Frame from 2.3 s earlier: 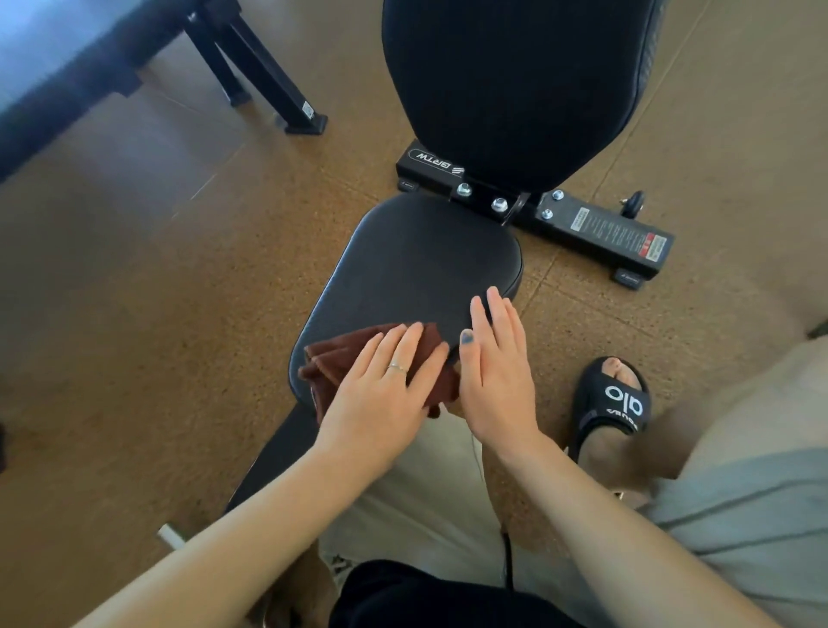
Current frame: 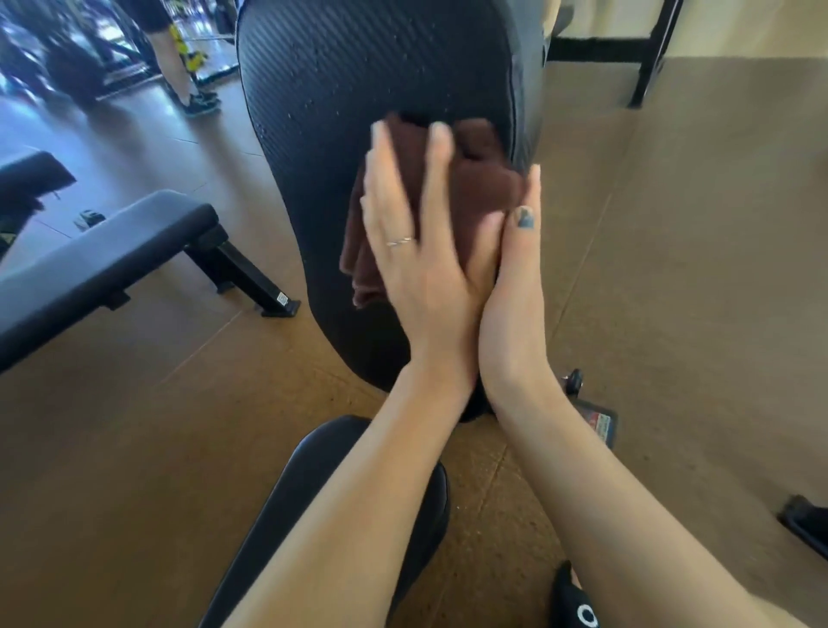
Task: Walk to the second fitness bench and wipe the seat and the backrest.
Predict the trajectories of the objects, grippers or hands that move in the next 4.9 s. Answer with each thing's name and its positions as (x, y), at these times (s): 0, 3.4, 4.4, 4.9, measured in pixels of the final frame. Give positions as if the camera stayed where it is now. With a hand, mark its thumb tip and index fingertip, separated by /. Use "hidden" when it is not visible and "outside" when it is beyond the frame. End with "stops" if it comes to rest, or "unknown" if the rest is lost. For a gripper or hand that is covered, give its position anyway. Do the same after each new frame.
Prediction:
brown cleaning cloth: (430, 201) hidden hidden (332, 200)

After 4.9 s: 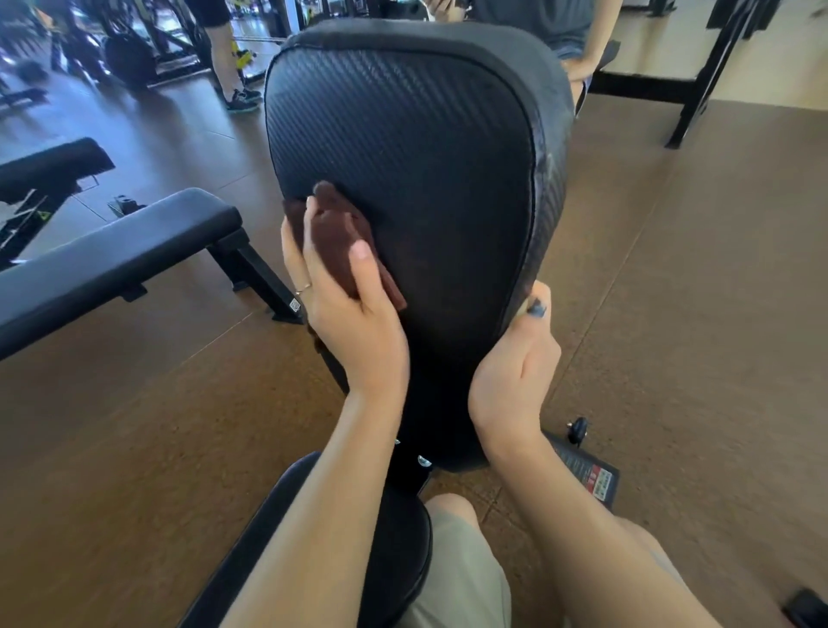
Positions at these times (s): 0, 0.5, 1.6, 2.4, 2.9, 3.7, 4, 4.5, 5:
brown cleaning cloth: (339, 253) (366, 304) (366, 320) (387, 425) (428, 388) (393, 282) (400, 408) (452, 401) (434, 392)
left hand: (352, 238)/(311, 199) (383, 289)/(345, 253) (378, 313)/(342, 285) (358, 408)/(356, 405) (394, 375)/(390, 363) (408, 281)/(366, 247) (391, 399)/(367, 387) (412, 397)/(411, 398) (427, 392)/(391, 374)
right hand: (539, 296)/(493, 309) (531, 299)/(492, 299) (525, 340)/(493, 352) (528, 343)/(494, 342) (527, 331)/(493, 351) (528, 329)/(505, 362) (525, 324)/(478, 339) (536, 321)/(486, 356) (525, 329)/(480, 366)

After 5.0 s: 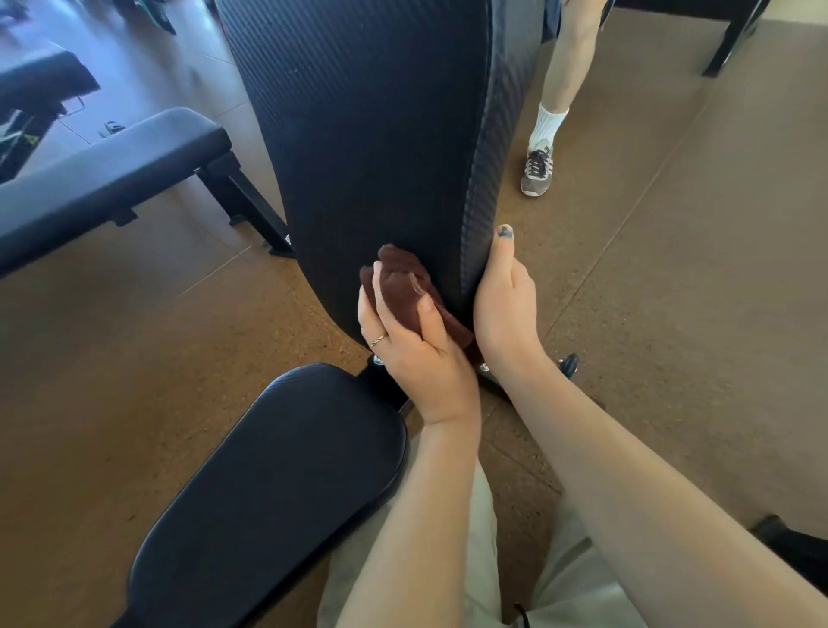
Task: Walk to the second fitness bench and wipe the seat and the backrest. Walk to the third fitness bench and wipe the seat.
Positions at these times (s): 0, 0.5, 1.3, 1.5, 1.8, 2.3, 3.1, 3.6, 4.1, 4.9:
brown cleaning cloth: (408, 298) (370, 336) hidden hidden hidden hidden outside outside outside outside
left hand: (398, 295)/(365, 280) (337, 311)/(342, 316) unknown

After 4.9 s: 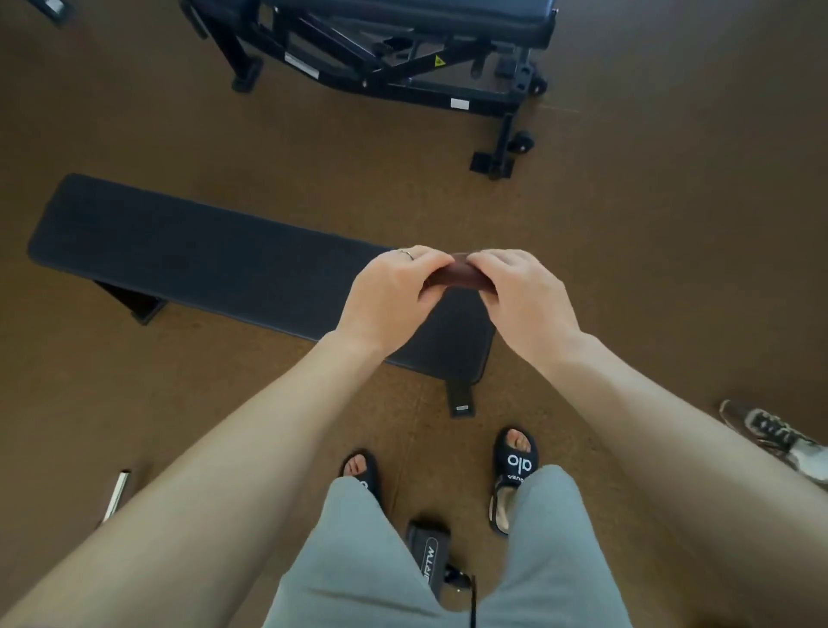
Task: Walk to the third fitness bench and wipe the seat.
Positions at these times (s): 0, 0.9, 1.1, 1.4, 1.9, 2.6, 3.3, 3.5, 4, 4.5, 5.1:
brown cleaning cloth: (458, 273) (431, 318) (441, 292) (430, 328) (449, 283) (456, 321) (456, 346) (470, 297) (464, 315) (414, 281) (476, 301)
left hand: (438, 284)/(448, 265) (393, 312)/(392, 296) (391, 313)/(391, 297) (391, 312)/(391, 299) (388, 311)/(390, 299) (396, 332)/(397, 324) stops
right hand: (483, 288)/(473, 264) (414, 314)/(426, 290) (426, 287)/(436, 267) (415, 330)/(427, 309) (436, 281)/(442, 261) (444, 326)/(451, 302) (445, 352)/(454, 328) (465, 296)/(473, 275) (458, 315)/(464, 292) (410, 284)/(407, 268) (477, 299)/(482, 280)

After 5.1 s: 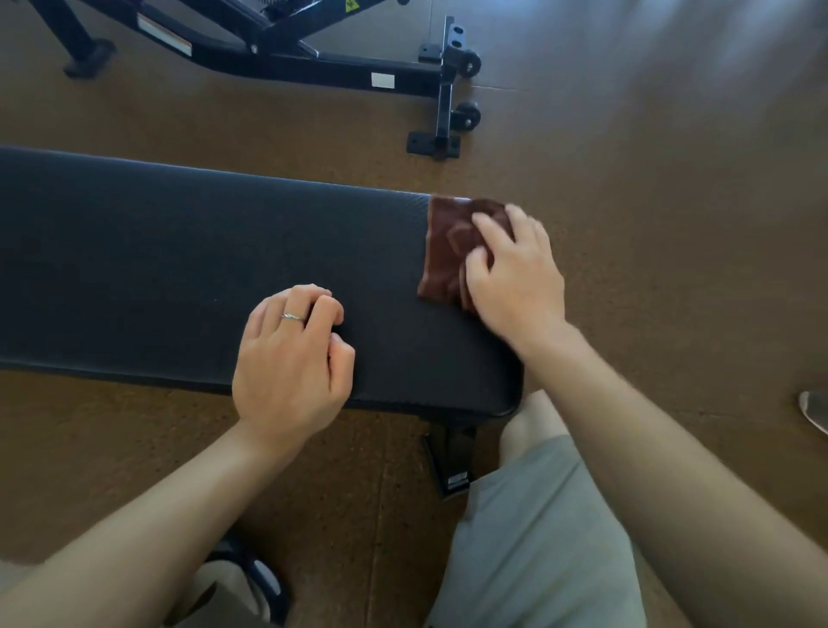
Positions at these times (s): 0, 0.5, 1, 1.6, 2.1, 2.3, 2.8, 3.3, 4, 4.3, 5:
brown cleaning cloth: (476, 253) (468, 339) (418, 328) (308, 348) (327, 325) (306, 306) (296, 236) (359, 220) (364, 221) (327, 309) (422, 228)
left hand: (329, 332)/(330, 322) (327, 333)/(328, 324) (227, 301)/(227, 304) (192, 290)/(198, 300) (191, 295)/(203, 303) (186, 296)/(196, 304) (188, 299)/(196, 304) (180, 299)/(186, 312) stops
right hand: (479, 243)/(480, 212) (456, 329)/(457, 289) (392, 327)/(387, 290) (256, 364)/(266, 325) (274, 337)/(296, 301) (264, 297)/(267, 272) (262, 222)/(263, 200) (339, 202)/(341, 194) (336, 210)/(343, 192) (289, 297)/(291, 271) (386, 216)/(398, 192)

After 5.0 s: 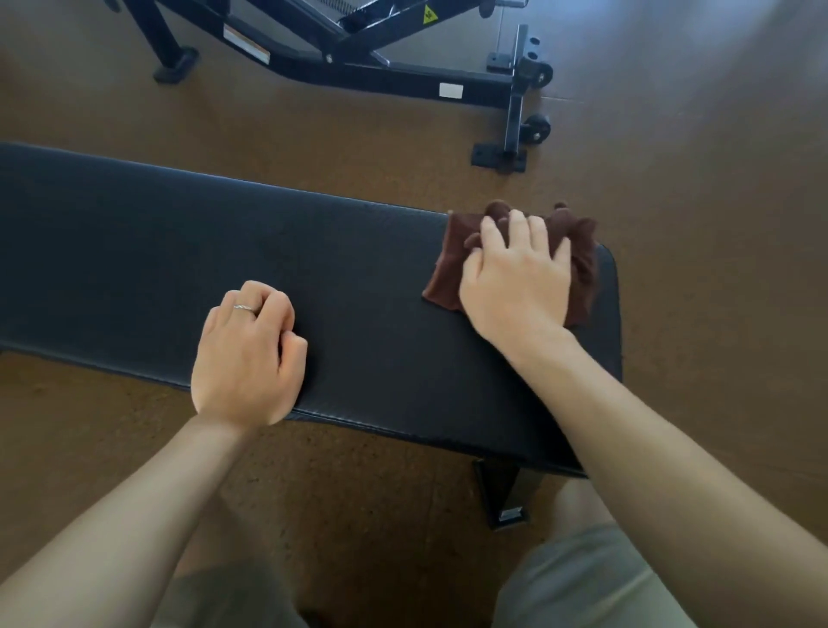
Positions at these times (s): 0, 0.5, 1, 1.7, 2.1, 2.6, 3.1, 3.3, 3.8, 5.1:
brown cleaning cloth: (514, 263) (465, 247) (403, 371) (397, 367) (261, 340) (280, 291) (327, 238) (443, 260) (317, 291) (308, 219)
left hand: (281, 328)/(280, 336) (275, 332)/(274, 336) (230, 291)/(240, 306) (157, 276)/(177, 298) (156, 273)/(180, 296) (166, 275)/(183, 299) (159, 279)/(175, 301) (160, 280)/(172, 301) (162, 284)/(171, 303) (156, 286)/(166, 304)
right hand: (480, 250)/(489, 223) (460, 242)/(450, 219) (388, 380)/(389, 337) (376, 369)/(391, 334) (204, 344)/(226, 308) (243, 282)/(253, 251) (308, 226)/(314, 208) (418, 248)/(426, 223) (282, 303)/(282, 275) (278, 220)/(283, 203)

